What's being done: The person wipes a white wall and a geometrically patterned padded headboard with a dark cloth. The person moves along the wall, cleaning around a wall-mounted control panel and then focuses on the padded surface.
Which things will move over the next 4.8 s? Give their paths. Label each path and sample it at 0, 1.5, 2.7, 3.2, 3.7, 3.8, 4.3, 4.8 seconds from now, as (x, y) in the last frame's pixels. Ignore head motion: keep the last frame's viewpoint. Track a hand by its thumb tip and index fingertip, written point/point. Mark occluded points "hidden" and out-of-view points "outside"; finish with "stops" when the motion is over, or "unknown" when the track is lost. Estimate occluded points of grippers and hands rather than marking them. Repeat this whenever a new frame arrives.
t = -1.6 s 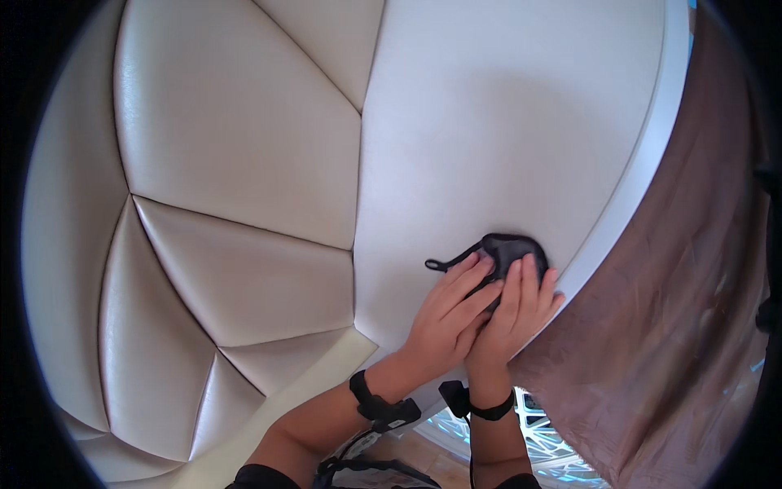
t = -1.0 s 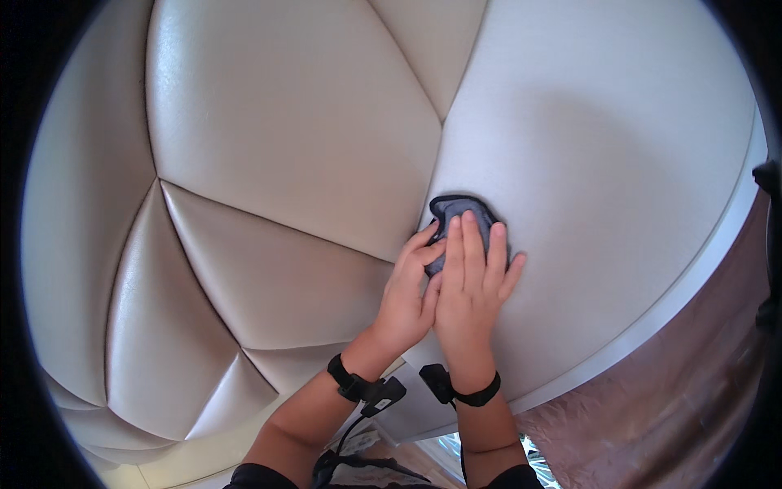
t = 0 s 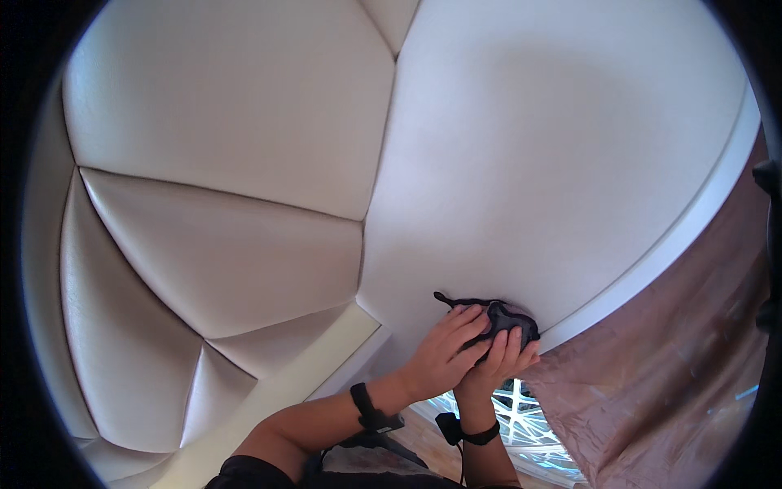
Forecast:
dark gray cleaning cloth: (503, 323) (342, 339) (170, 478) (169, 480) outside hidden hidden hidden
left hand: (477, 354)/(487, 341) (349, 359)/(342, 345) outside/(173, 483) outside/(171, 483) unknown
right hand: (470, 343)/(502, 332) (340, 365)/(343, 332) outside/(166, 471) outside/(167, 476) outside unknown

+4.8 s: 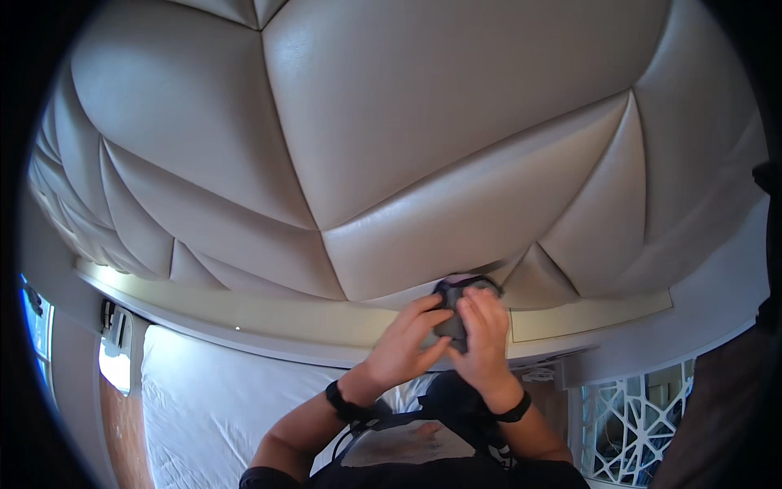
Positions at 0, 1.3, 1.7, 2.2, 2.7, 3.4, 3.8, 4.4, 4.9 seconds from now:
dark gray cleaning cloth: (461, 303) (433, 301) (507, 282) (452, 314) (357, 321) (304, 247) (328, 281) (345, 308) (374, 234)
left hand: (444, 341)/(445, 309) (420, 336)/(418, 317) (494, 317)/(506, 297) (442, 342)/(447, 327) (359, 347)/(352, 329) (321, 297)/(305, 280) (339, 314)/(324, 296) (352, 333)/(343, 315) (373, 277)/(362, 255)
right hand: (445, 337)/(459, 299) (426, 328)/(430, 298) (481, 304)/(517, 276) (433, 340)/(453, 319) (360, 344)/(361, 323) (326, 300)/(314, 258) (344, 315)/(334, 283) (358, 341)/(347, 303) (376, 280)/(368, 240)

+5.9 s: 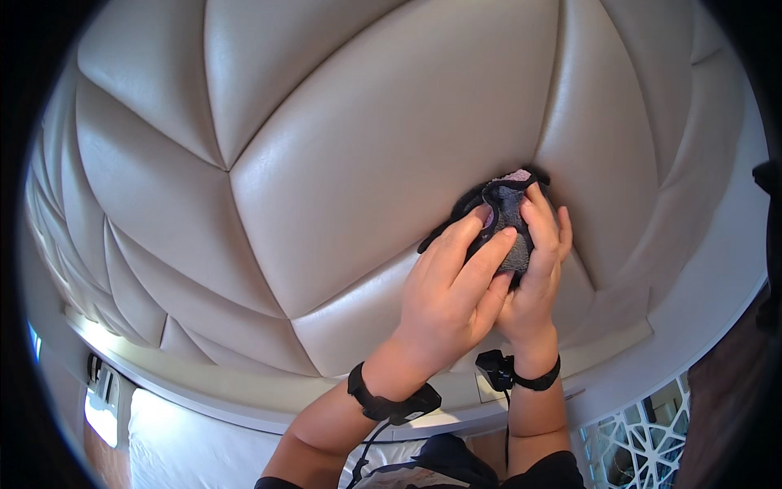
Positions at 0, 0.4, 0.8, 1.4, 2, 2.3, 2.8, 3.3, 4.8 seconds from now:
dark gray cleaning cloth: (501, 222) (480, 283) (456, 335) (437, 278) (375, 356) (361, 357) (338, 345) (333, 376) (244, 341)
left hand: (497, 278)/(503, 234) (471, 331)/(485, 303) (447, 371)/(457, 355) (427, 334)/(434, 304) (371, 381)/(370, 375) (358, 385)/(355, 375) (343, 373)/(330, 359) (339, 405)/(327, 390) (258, 372)/(239, 354)
right hand: (474, 253)/(519, 204) (454, 312)/(500, 276) (432, 352)/(461, 329) (411, 325)/(439, 280) (366, 381)/(366, 367) (357, 388)/(356, 367) (341, 374)/(329, 352) (343, 401)/(326, 381) (262, 370)/(239, 349)

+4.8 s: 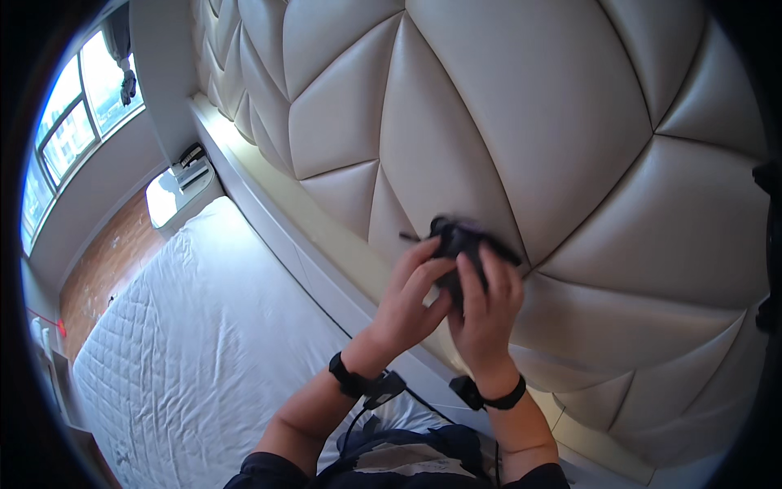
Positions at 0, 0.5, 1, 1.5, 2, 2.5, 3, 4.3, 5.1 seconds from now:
dark gray cleaning cloth: (464, 252) (445, 234) (428, 263) (403, 232) (391, 215) (430, 284) (405, 257) (394, 279) (381, 208)
left hand: (446, 288)/(450, 260) (438, 266)/(433, 245) (444, 297)/(422, 258) (423, 254)/(399, 219) (407, 240)/(397, 204) (442, 312)/(445, 285) (415, 282)/(408, 251) (407, 295)/(395, 269) (399, 234)/(384, 199)
right hand: (456, 290)/(462, 258) (445, 271)/(441, 239) (433, 306)/(442, 280) (427, 350)/(435, 321) (467, 302)/(474, 268) (454, 314)/(453, 286) (438, 298)/(433, 269) (440, 320)/(432, 298) (442, 318)/(428, 299)

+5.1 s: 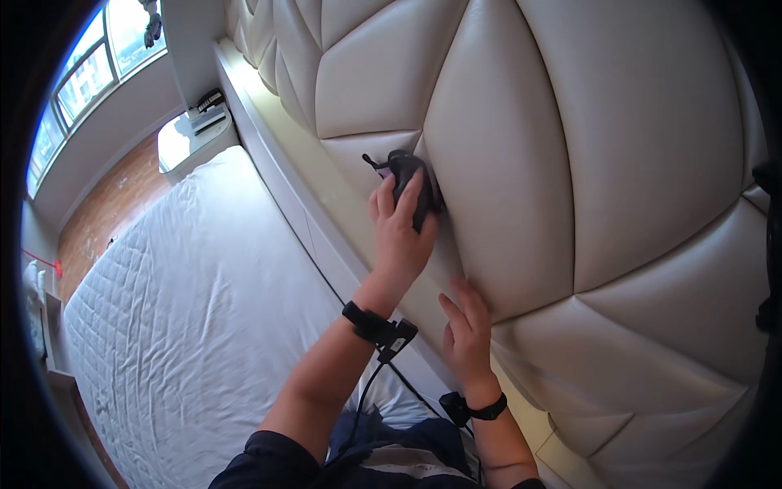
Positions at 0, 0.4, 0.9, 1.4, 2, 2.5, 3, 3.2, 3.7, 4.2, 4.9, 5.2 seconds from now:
dark gray cleaning cloth: (411, 186) (436, 278) (424, 131) (430, 123) (496, 45) (520, 249) (482, 117) (447, 113) (476, 250) (450, 248) (399, 155) (351, 155)
left hand: (425, 218)/(416, 177) (445, 300)/(443, 267) (440, 158)/(425, 117) (439, 150)/(429, 106) (507, 86)/(517, 36) (536, 291)/(553, 263) (491, 157)/(497, 105) (465, 148)/(457, 99) (493, 278)/(494, 241) (454, 278)/(459, 246) (399, 172)/(398, 143) (359, 163)/(352, 145)
right hand: (456, 319)/(445, 296) (465, 312)/(467, 287) (478, 261)/(485, 223) (471, 243)/(472, 205) (502, 280)/(522, 246) (546, 312)/(561, 280) (512, 287)/(534, 255) (508, 291)/(528, 256) (487, 310)/(500, 284) (451, 309)/(459, 282) (400, 239)/(409, 203) (407, 236)/(407, 205)

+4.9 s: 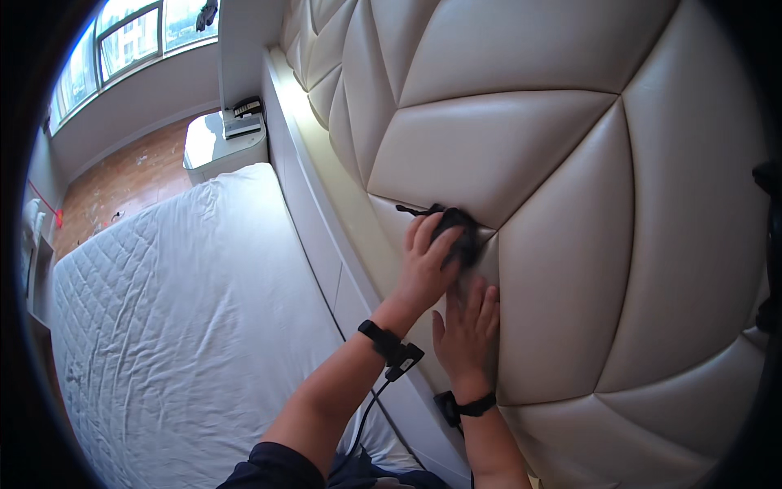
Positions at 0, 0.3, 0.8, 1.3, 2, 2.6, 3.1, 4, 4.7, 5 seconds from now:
dark gray cleaning cloth: (455, 236) (399, 219) (385, 222) (424, 299) (356, 259) (348, 292) (384, 333) (369, 323) (393, 356) (414, 398)
left hand: (450, 252)/(457, 225) (405, 229)/(402, 209) (391, 229)/(383, 214) (427, 325)/(431, 303) (369, 274)/(369, 259) (356, 299)/(345, 283) (394, 347)/(380, 322) (377, 339)/(367, 314) (402, 376)/(392, 351) (423, 415)/(415, 393)
right hand: (436, 315)/(453, 284) (443, 313)/(451, 285) (450, 316)/(453, 286) (442, 323)/(448, 290) (401, 391)/(413, 355) (409, 398)/(420, 364) (410, 390)/(408, 360) (364, 380)/(372, 352) (422, 439)/(415, 418) (432, 468)/(426, 451)

